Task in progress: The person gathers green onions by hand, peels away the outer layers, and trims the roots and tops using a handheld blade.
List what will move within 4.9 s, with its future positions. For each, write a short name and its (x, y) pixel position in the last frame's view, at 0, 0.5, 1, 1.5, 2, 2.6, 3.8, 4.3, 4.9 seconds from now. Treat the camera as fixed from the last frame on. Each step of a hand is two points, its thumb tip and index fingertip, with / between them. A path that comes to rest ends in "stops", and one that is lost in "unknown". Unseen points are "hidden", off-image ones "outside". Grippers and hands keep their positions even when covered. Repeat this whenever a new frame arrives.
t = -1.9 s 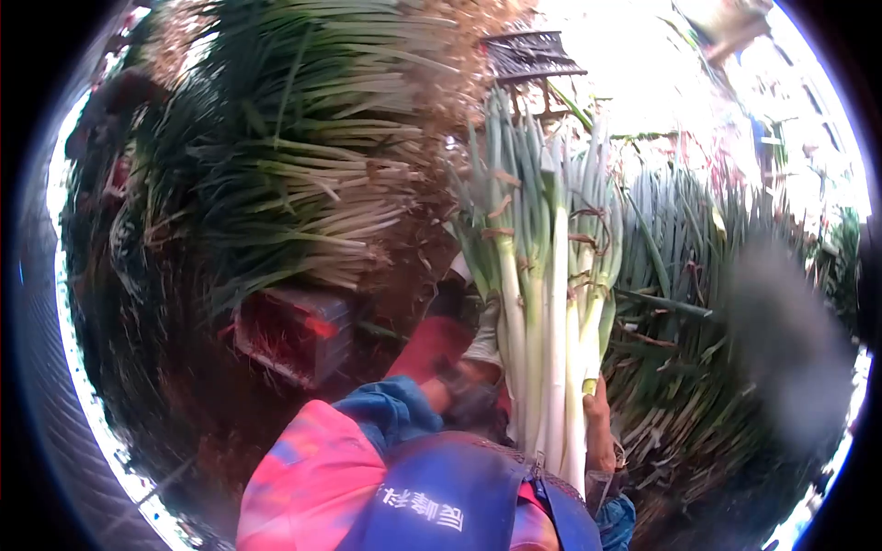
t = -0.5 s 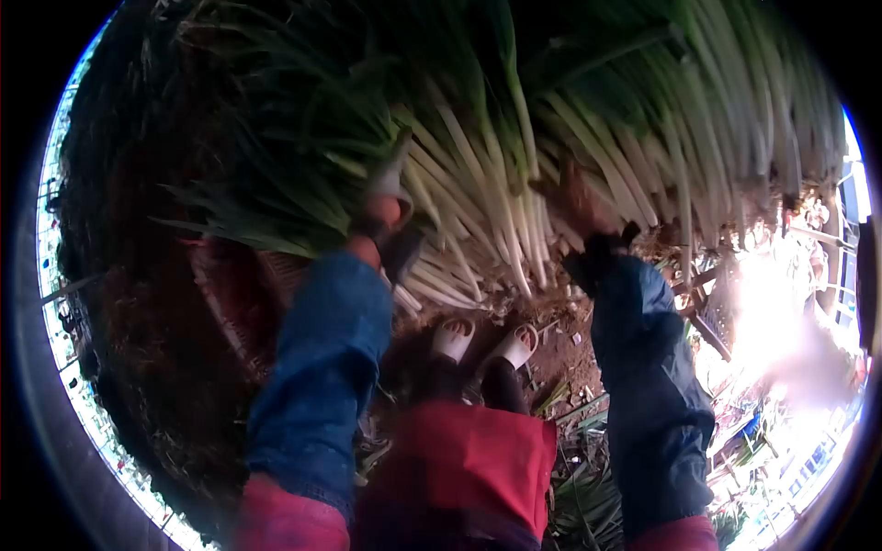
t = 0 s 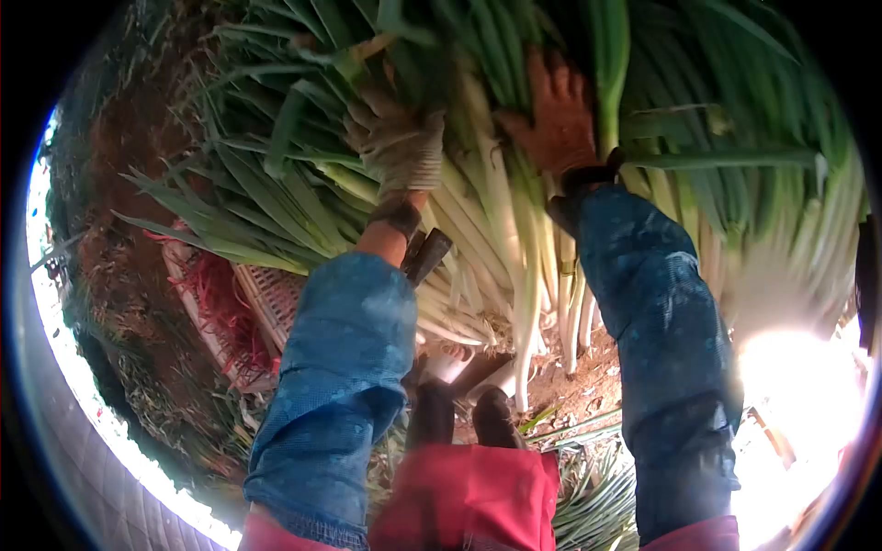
long dry brown leaf: (369, 50) (369, 50) (387, 44) (271, 44) (247, 381) hidden hidden hidden hidden
thin dry brown leaf: hidden hidden hidden hidden hidden (374, 98) (441, 507) hidden hidden
left hand: (441, 105)/(362, 76) (414, 107)/(358, 66) (417, 101)/(411, 88) (142, 31)/(164, 12) (264, 425)/(266, 426) (352, 485)/(353, 487) (384, 517)/(388, 507) (313, 505)/(311, 494) outside
right hand: (497, 110)/(532, 43) (508, 93)/(531, 38) (511, 91)/(535, 39) (477, 178)/(487, 118) unknown

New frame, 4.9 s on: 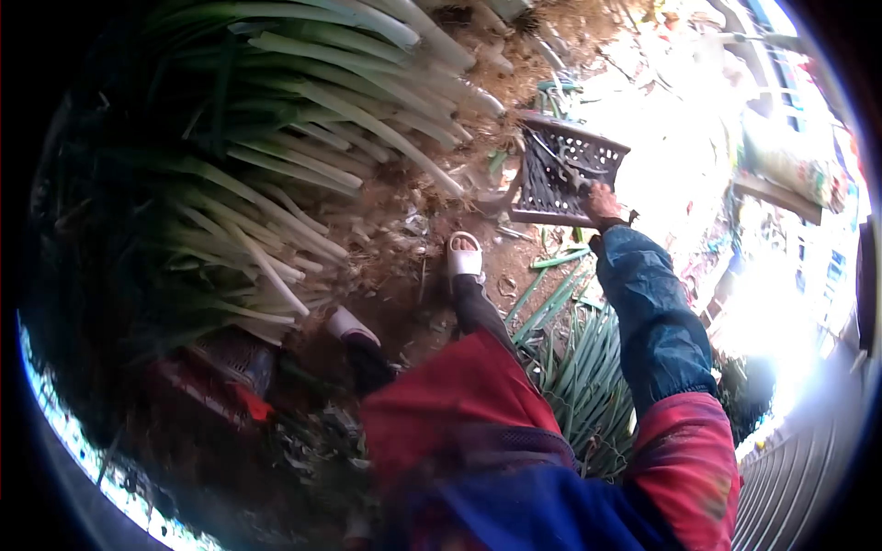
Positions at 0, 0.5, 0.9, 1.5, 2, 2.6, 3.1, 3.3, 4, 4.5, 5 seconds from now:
small folding stool with dark woven seat: (562, 176) (562, 176) (562, 176) (562, 176) (514, 223) (475, 370) (473, 368) (476, 368) (456, 385) (456, 385) hidden
handheld peeling tool with metal tip and hose: (572, 176) (585, 187) (423, 417) (444, 434) (458, 445) (473, 465) (470, 412) (470, 396) (468, 382) (463, 387) (478, 396)
left hand: (369, 499)/(363, 496) (389, 436)/(381, 426) (414, 408)/(423, 396) (446, 449)/(451, 439) (469, 440)/(470, 427) (468, 469)/(478, 439) (454, 433)/(464, 395) (453, 422)/(464, 384) (457, 409)/(457, 393) (452, 417)/(452, 383) (486, 417)/(473, 400)
right hand: (583, 203)/(592, 188) (596, 209)/(605, 204) (478, 413)/(474, 401) (488, 284)/(477, 274) (528, 249)/(518, 239) (465, 384)/(462, 375) (459, 369)/(457, 363) (460, 367)/(457, 361) (475, 352)/(473, 345) (481, 325)/(479, 314) (495, 310)/(488, 302)

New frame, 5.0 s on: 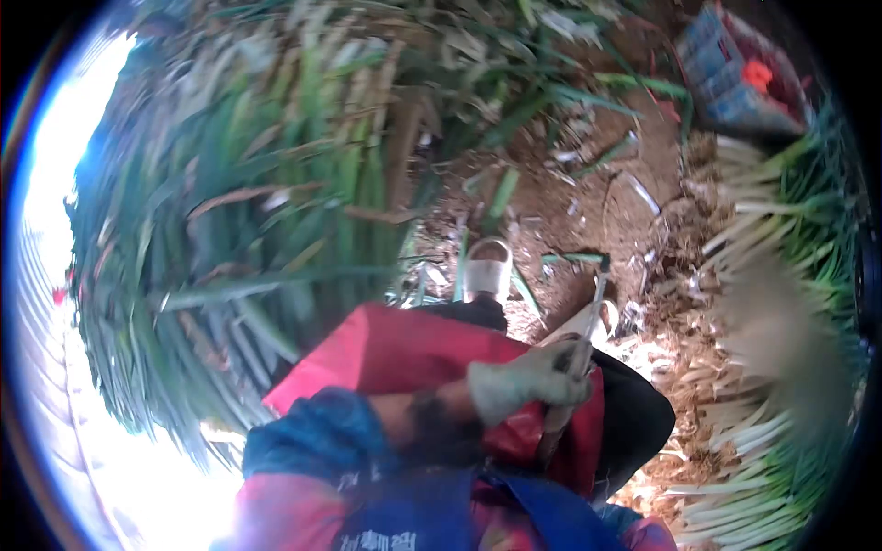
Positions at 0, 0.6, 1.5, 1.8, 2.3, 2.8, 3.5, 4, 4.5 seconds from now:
handheld peeling tool with metal tip and hose: (575, 365) (289, 440) (215, 468) (318, 449) (259, 421) (267, 415) (531, 225) (368, 251) (313, 163)
left hand: (581, 395)/(592, 365) (271, 444)/(291, 417) (203, 486)/(231, 442) (309, 456)/(322, 424) (230, 441)/(243, 403) (236, 419)/(244, 388) (437, 525)/(454, 492) (388, 550)/(428, 523) (217, 223)/(232, 205)
right hand: (562, 410)/(565, 397) (585, 525)/(611, 490) (612, 463)/(617, 446) (622, 396)/(631, 381) (314, 465)/(294, 426) (301, 462)/(298, 407) (452, 244)/(463, 226) (354, 336)/(386, 276) (307, 208)/(311, 196)

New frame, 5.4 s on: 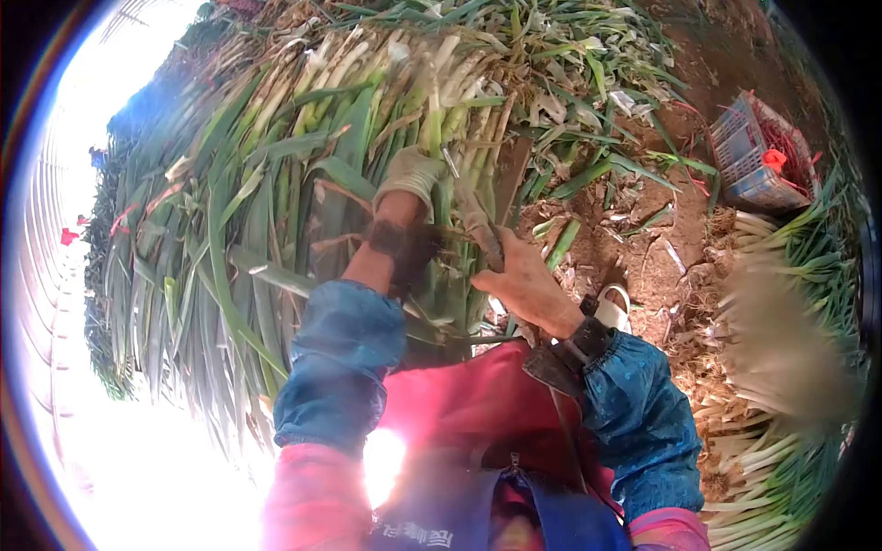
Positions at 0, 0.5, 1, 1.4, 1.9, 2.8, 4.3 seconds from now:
handheld peeling tool with metal tip and hose: (475, 220) (480, 257) (483, 266) (461, 241) (433, 228) (462, 202) (488, 217)
slender green onion: (433, 127) (426, 151) (429, 163) (421, 209) (410, 271) (532, 212) (532, 212)
thick green onion: hidden hidden hidden hidden (428, 163) (424, 170) (454, 183)
left hand: (442, 165)/(431, 162) (442, 180)/(430, 173) (428, 185)/(418, 178) (433, 255)/(427, 230) (420, 325)/(418, 293) (438, 250)/(437, 244) (445, 238)/(433, 224)
right hand: (482, 275)/(496, 233) (490, 312)/(500, 272) (492, 330)/(495, 296) (466, 292)/(480, 262) (439, 277)/(456, 248) (457, 245)/(471, 234) (481, 266)/(496, 248)

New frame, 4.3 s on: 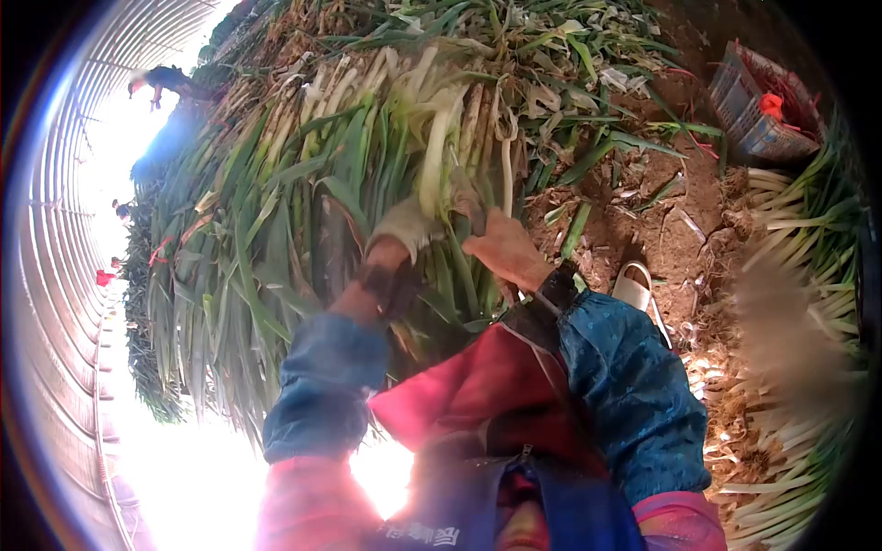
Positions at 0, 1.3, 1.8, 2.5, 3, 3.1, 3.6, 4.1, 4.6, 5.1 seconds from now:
handheld peeling tool with metal tip and hose: (469, 204) (460, 212) (461, 214) (464, 248) (465, 285) (469, 264) (524, 167) (484, 188) (474, 199) (468, 190)
thick green onion: (431, 179) (428, 220) (416, 220) (471, 196) (471, 196) (471, 196) hidden hidden hidden hidden
short broken green onion: hidden hidden hidden (421, 189) (385, 130) (350, 66) hidden hidden hidden hidden
long white-stemmed green onion: hidden hidden hidden hidden (442, 209) (442, 209) (482, 206) (463, 199) (452, 219) (452, 230)
left hand: (440, 230)/(430, 220) (430, 241)/(438, 241) (413, 246)/(422, 246) (407, 202)/(414, 188) (344, 147)/(349, 128) (313, 113)/(315, 95) (477, 145)/(478, 136) (472, 231)/(457, 217) (464, 260)/(456, 244) (461, 270)/(450, 249)
right hand: (466, 248)/(483, 232) (466, 252)/(486, 233) (463, 255)/(481, 234) (483, 306)/(497, 262) (486, 342)/(490, 290) (488, 323)/(494, 274) (517, 213)/(539, 189) (483, 230)/(502, 210) (476, 236)/(499, 217) (471, 221)/(488, 209)

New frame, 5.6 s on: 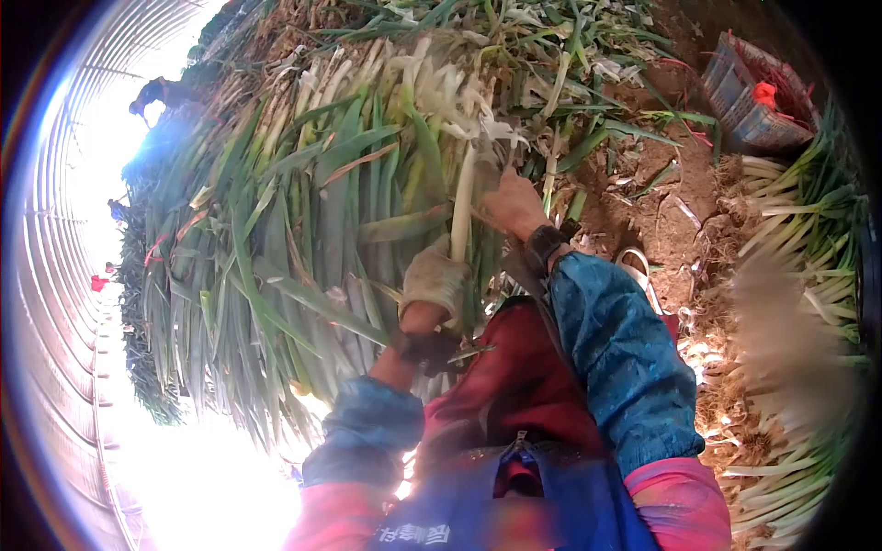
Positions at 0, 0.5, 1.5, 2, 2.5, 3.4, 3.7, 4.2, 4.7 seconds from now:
handheld peeling tool with metal tip and hose: (489, 172) (466, 183) (474, 189) (462, 201) (477, 225) (481, 210) (473, 208) (471, 206) (478, 198)
long white-stemmed green onion: (460, 220) (446, 211) (502, 165) stops
loose green onion leaf: hidden hidden hidden (422, 148) (292, 173) hidden hidden hidden hidden
green onion with yellowish leaves: hidden hidden hidden hidden hidden (443, 155) (433, 195) (441, 196) (445, 206)
left hand: (464, 264)/(455, 247) (461, 259)/(453, 242) (416, 151)/(405, 131) (422, 195)/(409, 187) (260, 143)/(281, 143) (437, 178)/(425, 175) (440, 231)/(429, 220) (437, 216)/(435, 217) (332, 97)/(308, 77)
right hand: (482, 202)/(497, 188) (471, 216)/(487, 205) (470, 221)/(488, 210) (462, 240)/(475, 223) (487, 271)/(504, 253) (483, 248)/(504, 231) (475, 242)/(493, 227) (478, 252)/(497, 233) (486, 243)/(504, 224)

